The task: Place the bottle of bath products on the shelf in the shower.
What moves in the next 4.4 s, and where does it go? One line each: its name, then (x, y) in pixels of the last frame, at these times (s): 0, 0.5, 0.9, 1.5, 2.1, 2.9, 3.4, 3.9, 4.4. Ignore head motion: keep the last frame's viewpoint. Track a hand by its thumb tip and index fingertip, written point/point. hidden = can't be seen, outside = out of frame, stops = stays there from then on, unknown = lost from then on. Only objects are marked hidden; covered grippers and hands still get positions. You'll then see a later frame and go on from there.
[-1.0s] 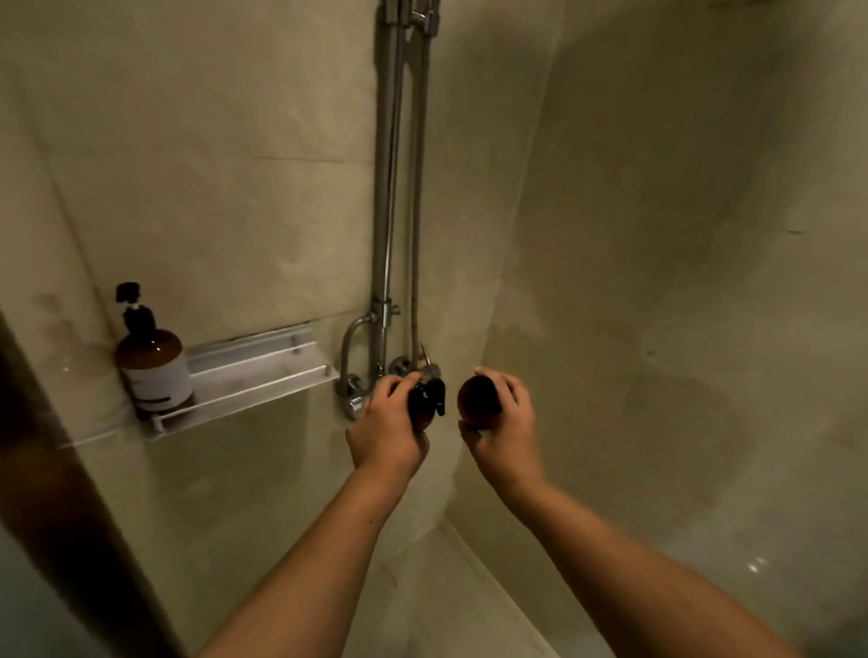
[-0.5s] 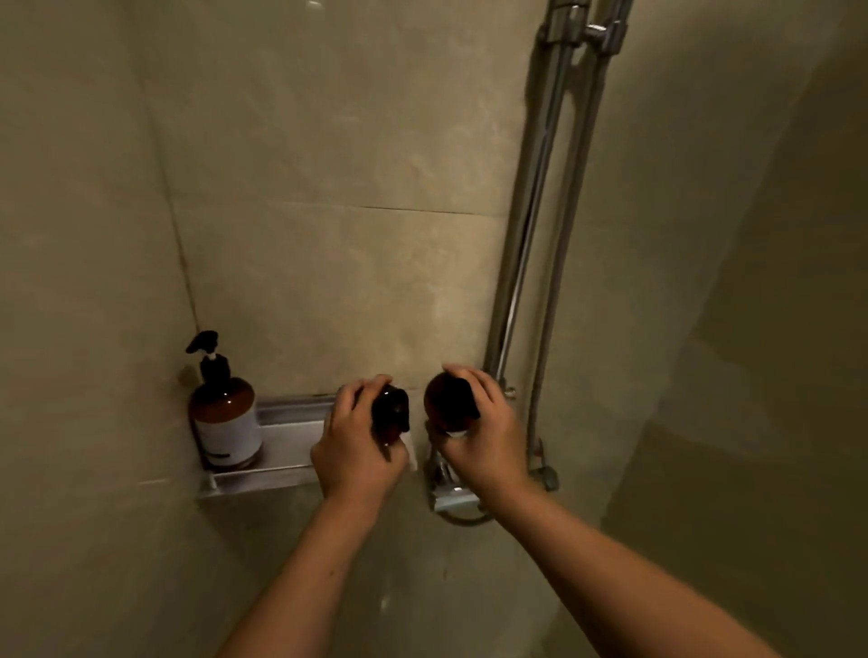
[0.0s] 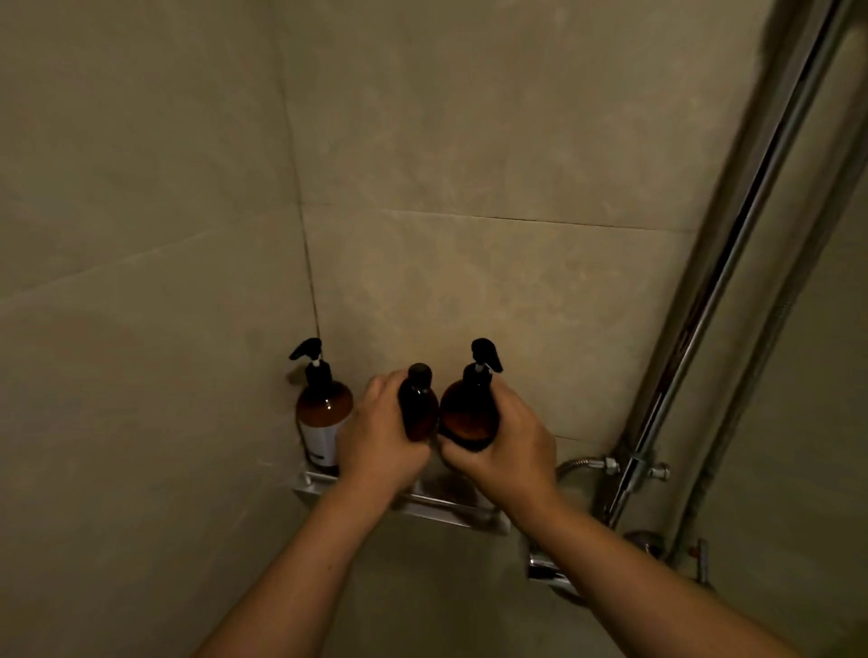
amber pump bottle with yellow label: (415, 419) (414, 420) (408, 423) (404, 419) (400, 418) (383, 417) stops
amber pump bottle with dark label: (469, 414) (473, 424) (465, 427) (465, 430) (467, 431) (437, 424) stops
left hand: (429, 426)/(418, 373) (434, 442)/(407, 384) (423, 443)/(407, 384) (420, 441)/(394, 381) (429, 496)/(425, 431) (401, 484)/(383, 420) (387, 486)/(367, 421) (384, 490)/(355, 420) (389, 494)/(373, 421)
right hand: (441, 436)/(468, 387) (445, 441)/(482, 380) (433, 439)/(474, 384) (435, 447)/(477, 392) (450, 498)/(466, 431) (420, 503)/(434, 423) (426, 498)/(428, 424) (421, 512)/(435, 433) (411, 505)/(432, 434)

